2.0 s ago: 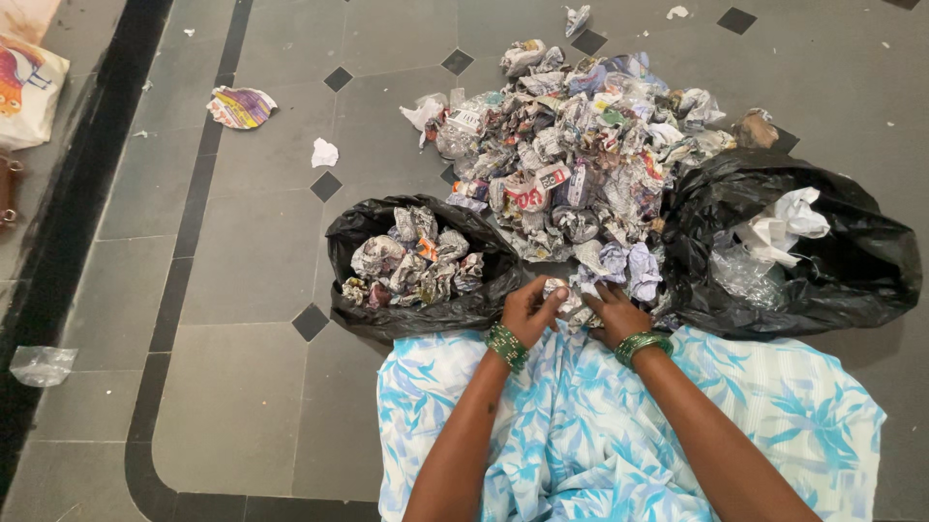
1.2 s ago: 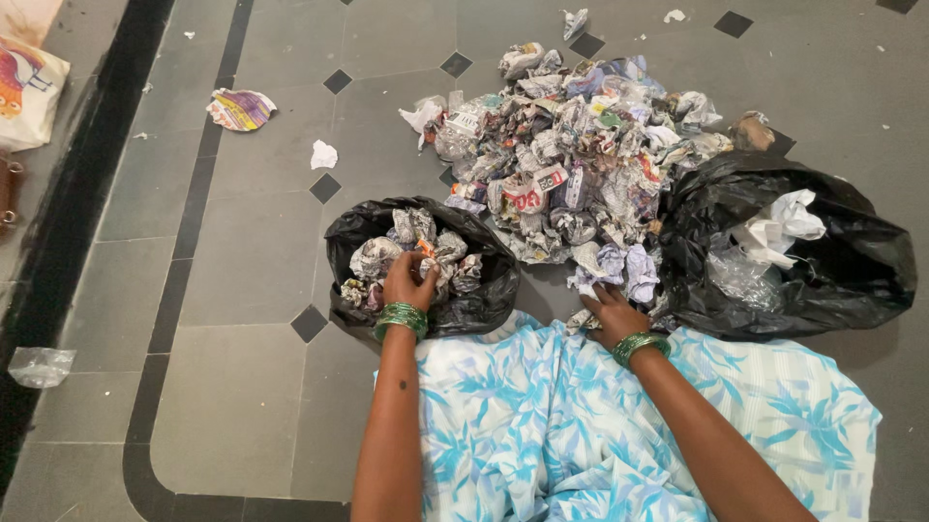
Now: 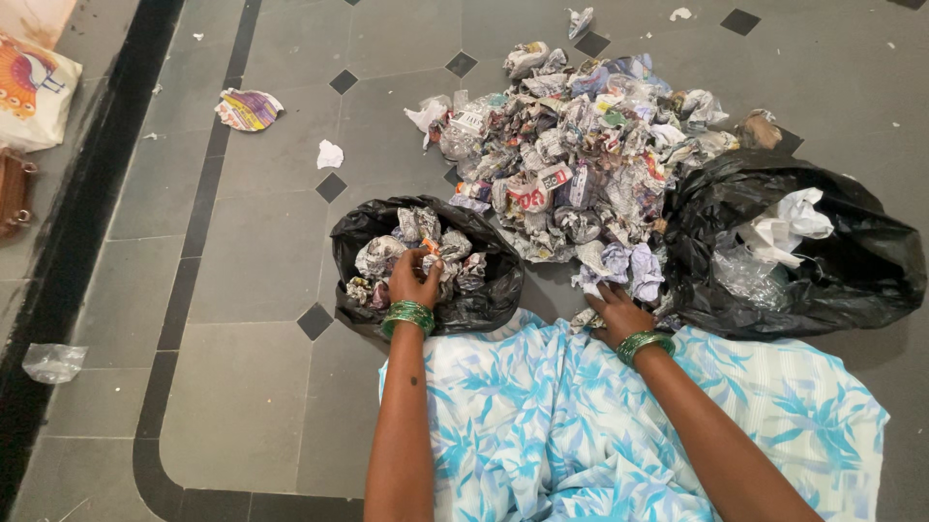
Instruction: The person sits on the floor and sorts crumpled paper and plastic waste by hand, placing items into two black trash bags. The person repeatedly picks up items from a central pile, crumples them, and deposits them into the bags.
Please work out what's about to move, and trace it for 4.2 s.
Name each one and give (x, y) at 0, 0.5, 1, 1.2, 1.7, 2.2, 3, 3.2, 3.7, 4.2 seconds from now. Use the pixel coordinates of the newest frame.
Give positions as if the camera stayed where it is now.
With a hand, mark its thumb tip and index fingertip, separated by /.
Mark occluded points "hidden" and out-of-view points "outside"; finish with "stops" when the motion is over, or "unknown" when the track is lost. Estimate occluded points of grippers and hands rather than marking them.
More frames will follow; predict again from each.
small crumpled newspaper ball: (430, 264) (432, 262) (431, 262) (431, 261) (427, 262) (426, 264) (405, 272) hidden hidden hidden
left hand: (441, 261)/(426, 255) (441, 261)/(426, 256) (441, 261)/(427, 255) (441, 261)/(427, 254) (433, 261)/(423, 249) (430, 265)/(422, 254) (412, 283)/(401, 266) (420, 283)/(413, 267) (424, 275)/(416, 265) (439, 257)/(435, 248)
right hand: (595, 337)/(587, 295) (595, 336)/(587, 295) (594, 336)/(587, 294) (595, 336)/(588, 295) (594, 336)/(587, 294) (595, 335)/(587, 295) (593, 324)/(591, 294) (595, 321)/(594, 290) (615, 309)/(598, 274) (608, 299)/(596, 285)

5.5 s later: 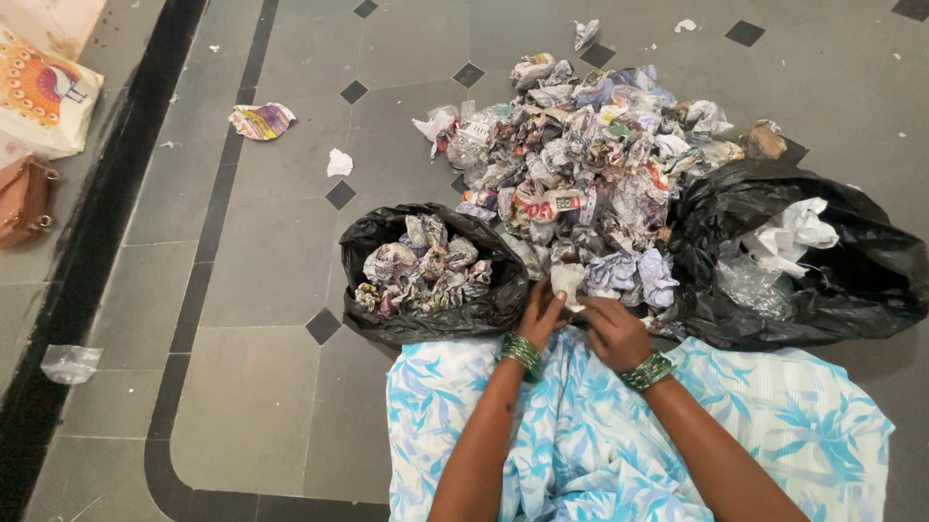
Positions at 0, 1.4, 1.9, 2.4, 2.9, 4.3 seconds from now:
crumpled off-white newspaper piece: (569, 284) (573, 305) (578, 303) (588, 302) (605, 322) (602, 292)
left hand: (559, 299)/(549, 281) (565, 320)/(560, 278) (569, 312)/(549, 269) (563, 299)/(551, 272) (571, 320)/(566, 294) (582, 321)/(573, 309)
right hand: (587, 322)/(581, 307) (568, 344)/(577, 287) (597, 308)/(602, 296) (625, 306)/(612, 296) (629, 304)/(621, 305) (625, 292)/(632, 280)

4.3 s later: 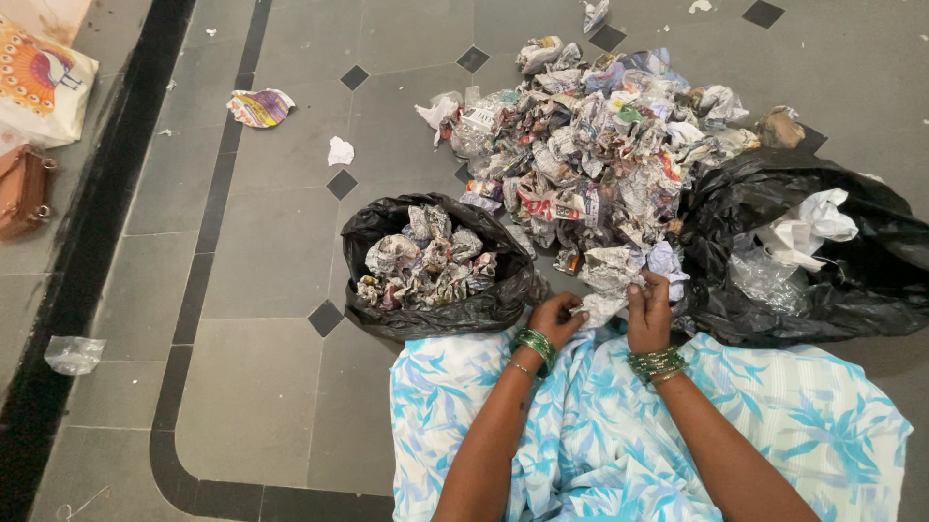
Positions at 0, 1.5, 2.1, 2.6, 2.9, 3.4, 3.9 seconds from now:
crumpled off-white newspaper piece: (608, 287) (581, 300) (583, 305) (585, 305) (581, 307) (596, 302) (601, 306)
left hand: (587, 316)/(578, 304) (574, 295)/(565, 281) (592, 309)/(581, 281) (588, 307)/(575, 298) (585, 305)/(572, 298) (589, 303)/(593, 302) (593, 307)/(595, 302)
right hand: (632, 287)/(639, 275) (580, 321)/(597, 276) (599, 320)/(585, 284) (593, 316)/(587, 283) (576, 328)/(575, 287) (608, 292)/(598, 283) (605, 298)/(604, 300)

